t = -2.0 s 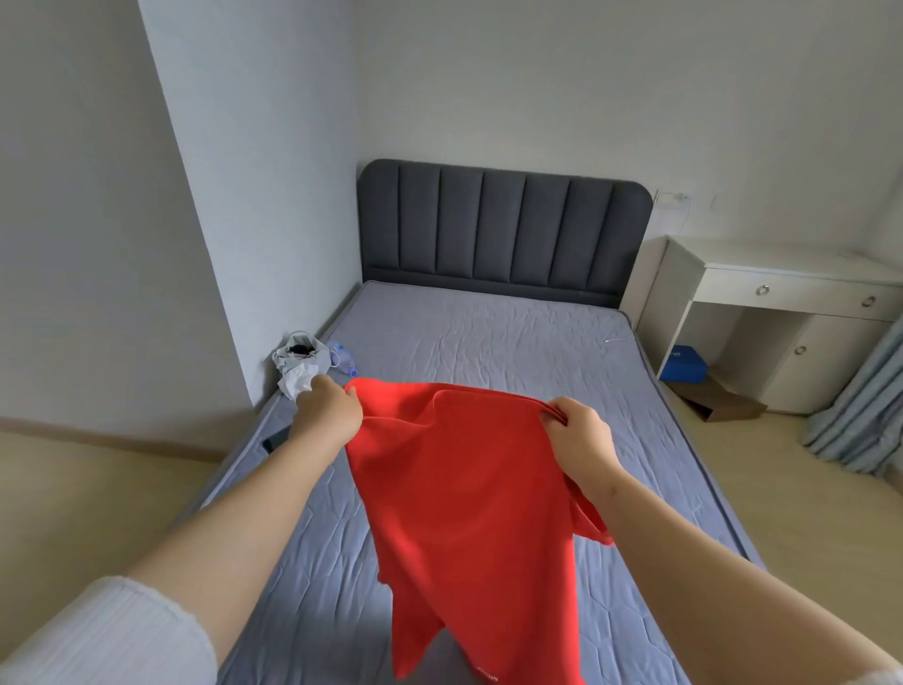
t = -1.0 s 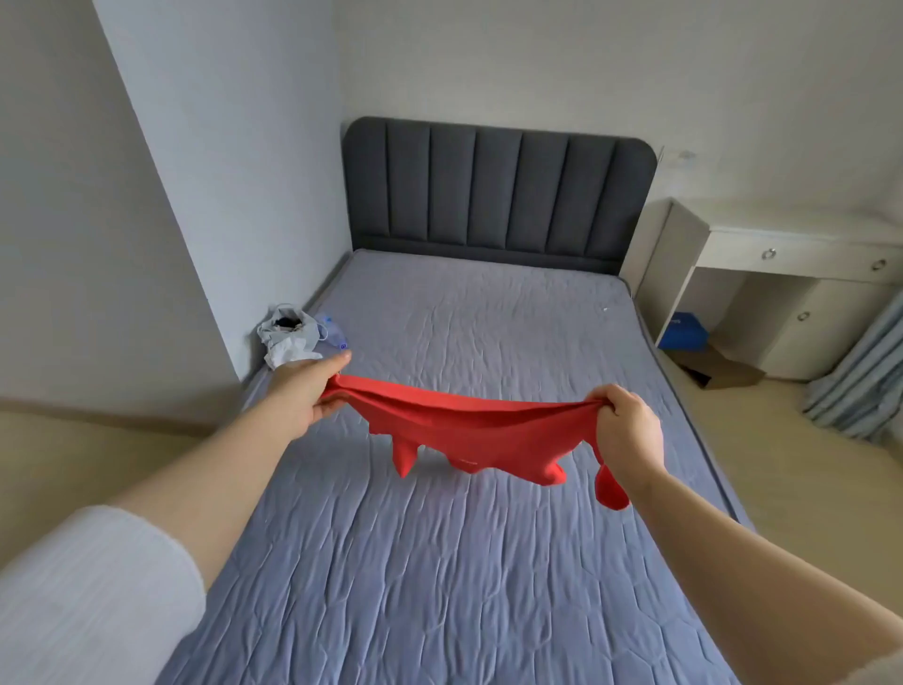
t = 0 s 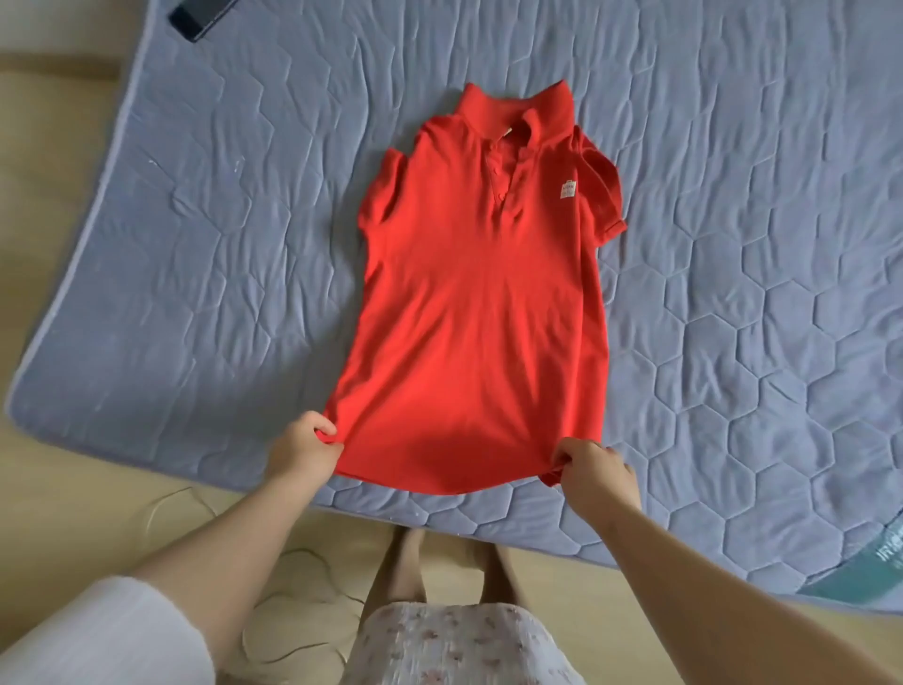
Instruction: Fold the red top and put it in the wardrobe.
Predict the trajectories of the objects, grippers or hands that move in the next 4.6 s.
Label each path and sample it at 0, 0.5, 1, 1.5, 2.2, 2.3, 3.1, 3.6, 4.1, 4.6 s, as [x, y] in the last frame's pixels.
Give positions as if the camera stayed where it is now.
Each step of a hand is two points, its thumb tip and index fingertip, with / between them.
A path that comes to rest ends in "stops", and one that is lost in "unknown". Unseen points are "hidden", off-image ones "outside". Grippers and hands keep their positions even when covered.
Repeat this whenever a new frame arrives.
red polo shirt: [480, 304] [484, 301] [489, 308] [495, 304] [477, 309] [480, 307] [478, 279] [473, 283] [481, 281] [495, 281]
left hand: [339, 440]/[334, 429] [399, 449]/[396, 435] [486, 464]/[488, 436] [489, 458]/[485, 440] [367, 240]/[364, 235] [337, 219]/[330, 235] [362, 205]/[361, 222] [311, 201]/[309, 216] [433, 236]/[430, 212] [414, 226]/[397, 193]
right hand: [575, 467]/[550, 458] [548, 470]/[544, 461] [562, 457]/[573, 450] [638, 485]/[645, 479] [475, 272]/[477, 266] [467, 270]/[479, 266] [465, 279]/[499, 272] [462, 275]/[496, 266] [493, 247]/[497, 240] [578, 227]/[595, 232]

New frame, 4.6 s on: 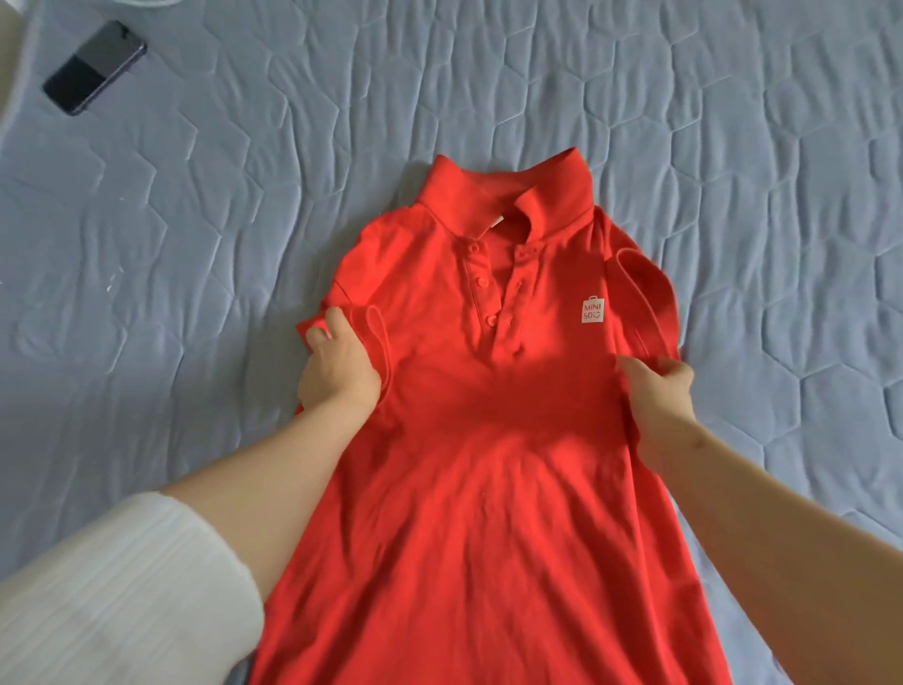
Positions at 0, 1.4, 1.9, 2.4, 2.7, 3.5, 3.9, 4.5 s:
red polo shirt: [487, 445] [474, 462] [472, 462] [516, 460] [510, 457] [539, 454] [554, 442] [546, 472]
left hand: [359, 361]/[333, 313] [391, 311]/[364, 267] [408, 377]/[421, 319] [552, 424]/[531, 341] [549, 428]/[531, 341] [654, 304]/[676, 283] [678, 273]/[691, 284] [659, 411]/[685, 368]
right hand: [613, 356]/[638, 359] [417, 392]/[431, 381] [566, 383]/[578, 368] [631, 352]/[643, 358] [737, 399]/[741, 395] [718, 396]/[758, 397] [714, 408]/[740, 413] [738, 402]/[730, 422]

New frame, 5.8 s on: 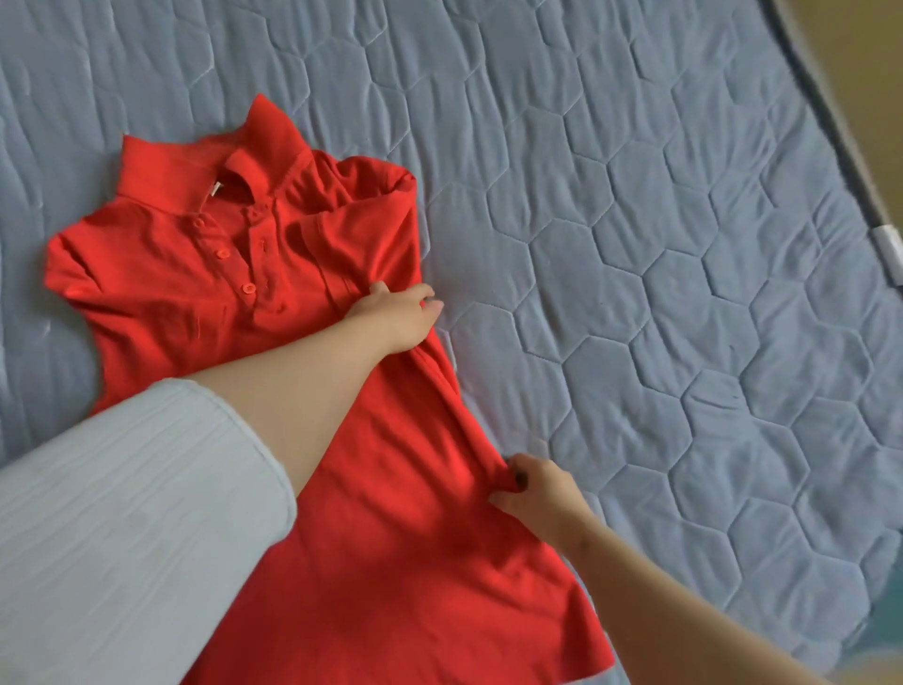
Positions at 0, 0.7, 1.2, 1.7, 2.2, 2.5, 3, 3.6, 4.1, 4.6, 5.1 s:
red polo shirt: [346, 424] [231, 471] [169, 485] [187, 470] [194, 469] [190, 478] [192, 497] outside outside outside [82, 529]
left hand: [435, 298]/[426, 291] [205, 294]/[180, 292] [70, 353]/[34, 276] [117, 430]/[69, 393] outside outside outside outside outside outside outside
right hand: [491, 492]/[493, 475] [307, 625]/[293, 500] outside/[142, 587] outside/[131, 650] outside outside/[351, 660] outside outside outside outside [186, 462]/[262, 411]

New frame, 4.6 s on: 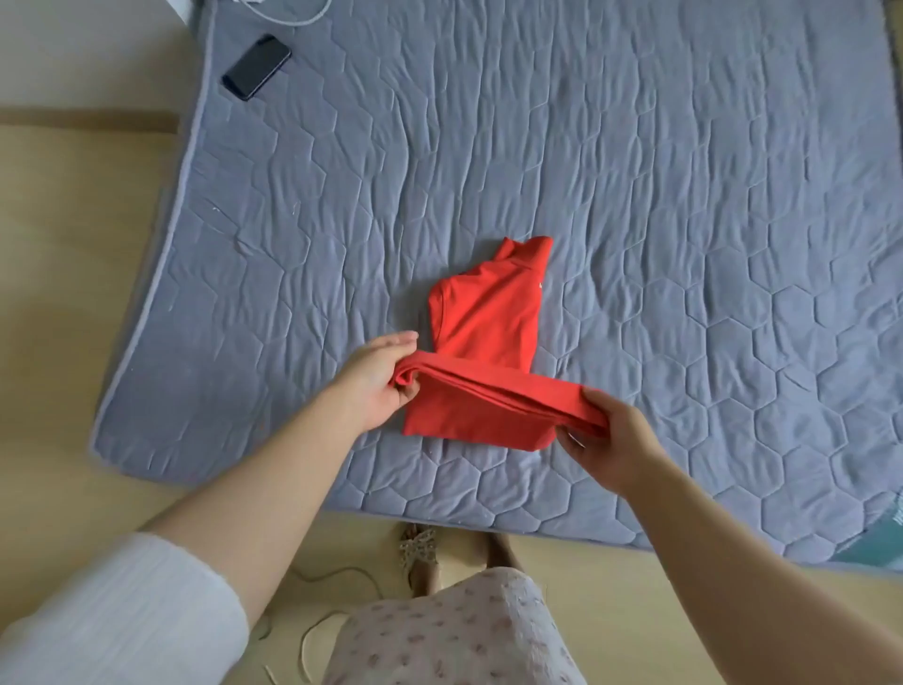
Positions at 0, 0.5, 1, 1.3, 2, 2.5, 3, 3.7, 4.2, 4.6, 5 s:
red polo shirt: [487, 374] [498, 293] [494, 309] [489, 354] [489, 335] [486, 241] [471, 389] [477, 376] stops
left hand: [417, 348]/[418, 335] [447, 259]/[423, 243] [447, 367]/[433, 369] [446, 418]/[440, 415] [457, 311]/[456, 318] [440, 257]/[431, 267] [433, 403]/[425, 401] [434, 351]/[417, 344] [465, 371]/[460, 343] [468, 368]/[462, 341] [442, 370]/[431, 375]
right hand: [573, 393]/[575, 395] [571, 274]/[580, 274] [517, 368]/[524, 370] [515, 423]/[519, 428] [512, 323]/[513, 329] [532, 270]/[530, 272] [508, 398]/[518, 397] [518, 365]/[531, 366] [476, 376]/[479, 342] [471, 370]/[478, 343] [501, 373]/[528, 352]

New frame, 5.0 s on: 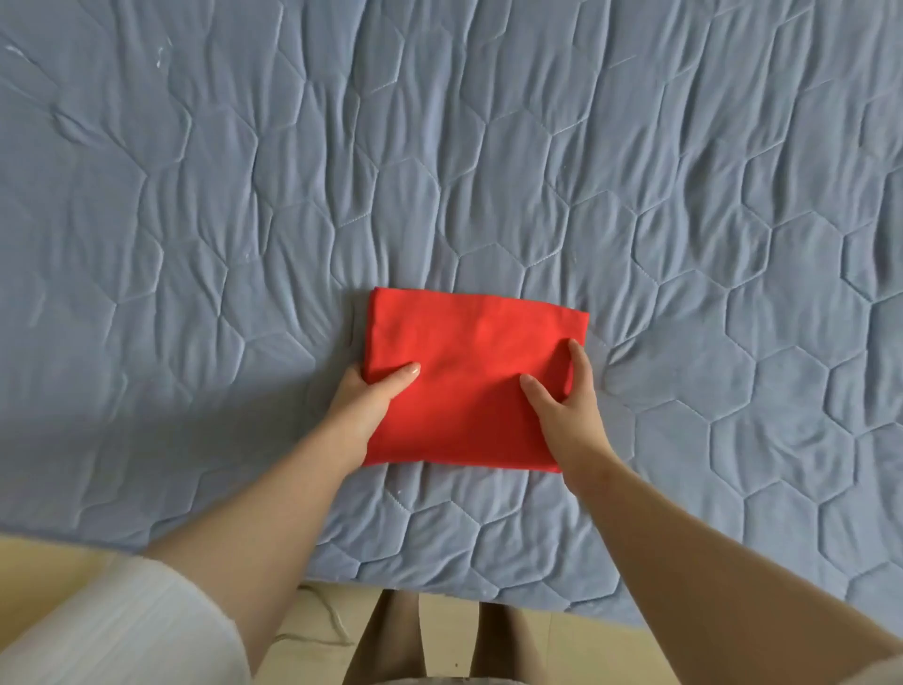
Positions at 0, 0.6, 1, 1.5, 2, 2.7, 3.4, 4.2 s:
red polo shirt: [473, 379] [362, 443] hidden hidden hidden hidden hidden hidden
left hand: [420, 367]/[403, 369] [223, 451]/[275, 477] unknown
right hand: [519, 375]/[565, 337] [440, 402]/[432, 427] unknown

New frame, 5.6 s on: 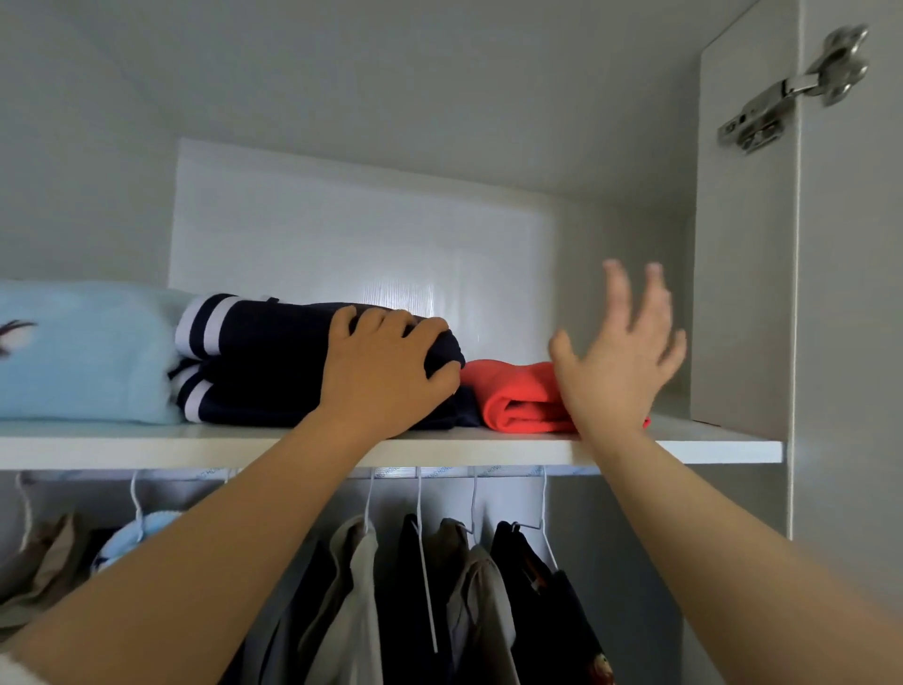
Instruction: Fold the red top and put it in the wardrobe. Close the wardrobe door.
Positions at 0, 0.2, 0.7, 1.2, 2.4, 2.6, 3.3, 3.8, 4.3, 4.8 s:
left hand: [451, 359]/[442, 320] [453, 356]/[440, 317] [447, 354]/[432, 329] [428, 392]/[418, 336] unknown
right hand: [556, 332]/[605, 268] [494, 376]/[488, 374] [476, 386]/[468, 377] [440, 407]/[448, 381] unknown

